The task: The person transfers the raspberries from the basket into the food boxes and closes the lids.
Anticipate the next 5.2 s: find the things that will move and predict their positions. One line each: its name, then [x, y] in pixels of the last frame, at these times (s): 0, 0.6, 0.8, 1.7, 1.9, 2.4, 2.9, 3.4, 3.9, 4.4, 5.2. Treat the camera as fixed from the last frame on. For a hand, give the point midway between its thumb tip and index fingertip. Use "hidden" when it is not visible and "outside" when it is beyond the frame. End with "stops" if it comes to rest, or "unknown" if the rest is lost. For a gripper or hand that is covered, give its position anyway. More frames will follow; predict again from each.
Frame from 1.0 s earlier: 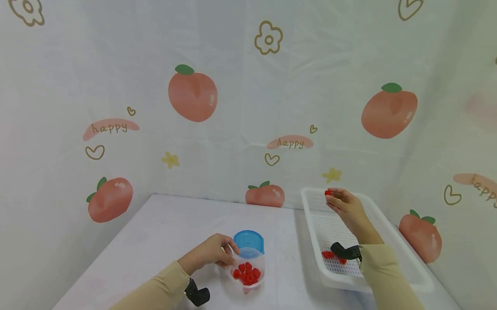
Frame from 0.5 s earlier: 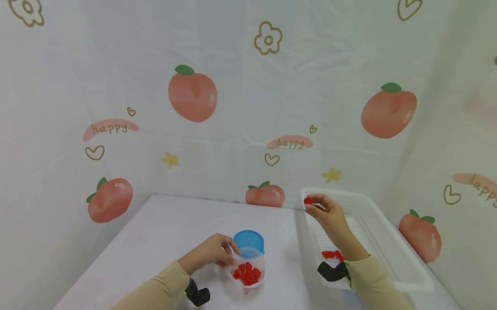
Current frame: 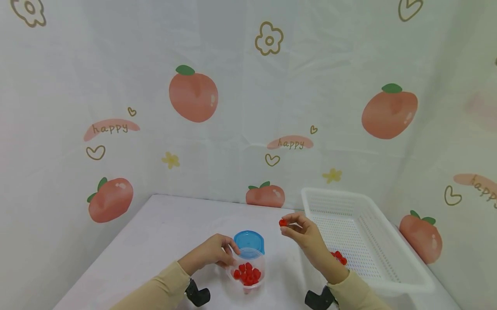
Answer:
red raspberry: [283, 223] [264, 252] [260, 257] [244, 262] [244, 262] [244, 262] hidden hidden hidden hidden hidden
right hand: [280, 227] [259, 254] [257, 259] [255, 262] [255, 262] [259, 254] [292, 210] [339, 202] [338, 229] [338, 250] [338, 258]

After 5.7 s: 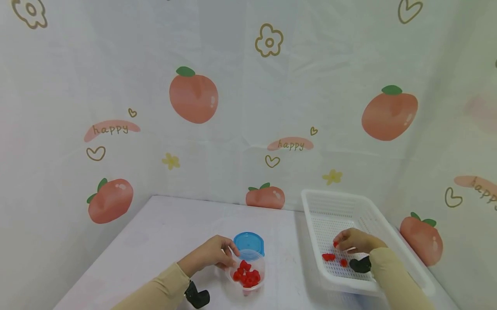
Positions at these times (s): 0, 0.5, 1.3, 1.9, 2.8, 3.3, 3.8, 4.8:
red raspberry: [335, 244] [340, 213] [317, 195] [278, 224] [262, 256] [260, 258] hidden hidden
right hand: [337, 249] [337, 215] [314, 198] [275, 228] [257, 259] [255, 261] [256, 260] [278, 231]

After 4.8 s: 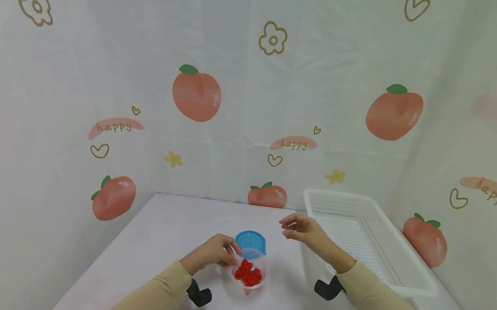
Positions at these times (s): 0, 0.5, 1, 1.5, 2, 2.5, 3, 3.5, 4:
red raspberry: [345, 262] [345, 262] [345, 262] [345, 262] [345, 262] [345, 263] [343, 258] [338, 233] [335, 210]
right hand: [280, 230] [326, 201] [338, 218] [341, 247] [344, 263] [344, 265] [343, 262] [337, 236] [333, 213]

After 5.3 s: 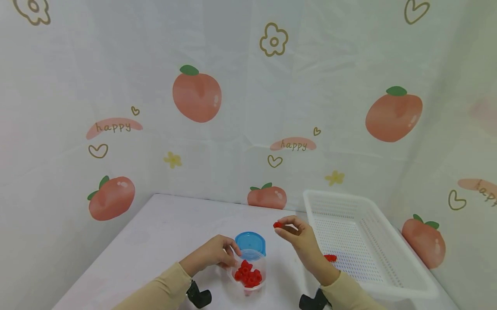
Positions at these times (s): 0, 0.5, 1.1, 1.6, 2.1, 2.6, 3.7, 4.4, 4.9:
red raspberry: [277, 225] [264, 249] [260, 259] [260, 261] hidden hidden hidden hidden hidden
right hand: [275, 228] [260, 251] [256, 261] [255, 264] [256, 264] [258, 257] [342, 187] [336, 216] [329, 238]

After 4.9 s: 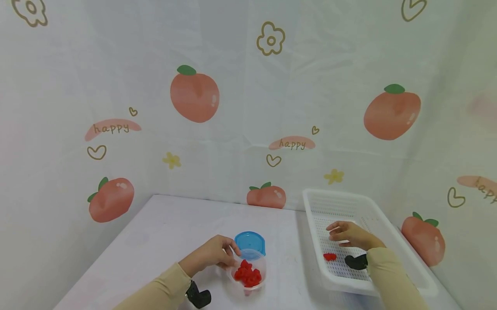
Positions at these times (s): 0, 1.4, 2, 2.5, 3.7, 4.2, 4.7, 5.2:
red raspberry: [333, 257] [332, 256] [330, 225] [321, 198] [267, 258] [265, 265] [263, 266] hidden
right hand: [328, 236] [334, 261] [328, 230] [318, 201] [262, 260] [261, 268] stops

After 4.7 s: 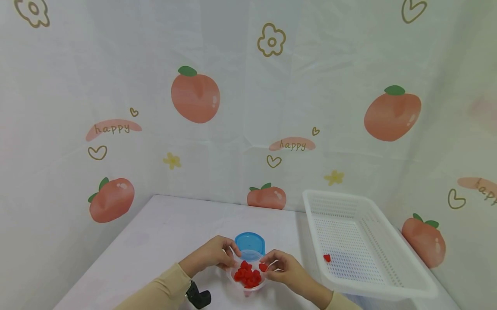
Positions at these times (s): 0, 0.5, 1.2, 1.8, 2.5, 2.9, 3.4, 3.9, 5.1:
red raspberry: [327, 257] [327, 257] [327, 257] [327, 257] [327, 257] [327, 257] [327, 257] [326, 258] [328, 208]
right hand: [260, 270] [261, 270] [276, 241] [339, 199] [326, 221] [323, 237] [326, 254] [327, 263] [326, 210]

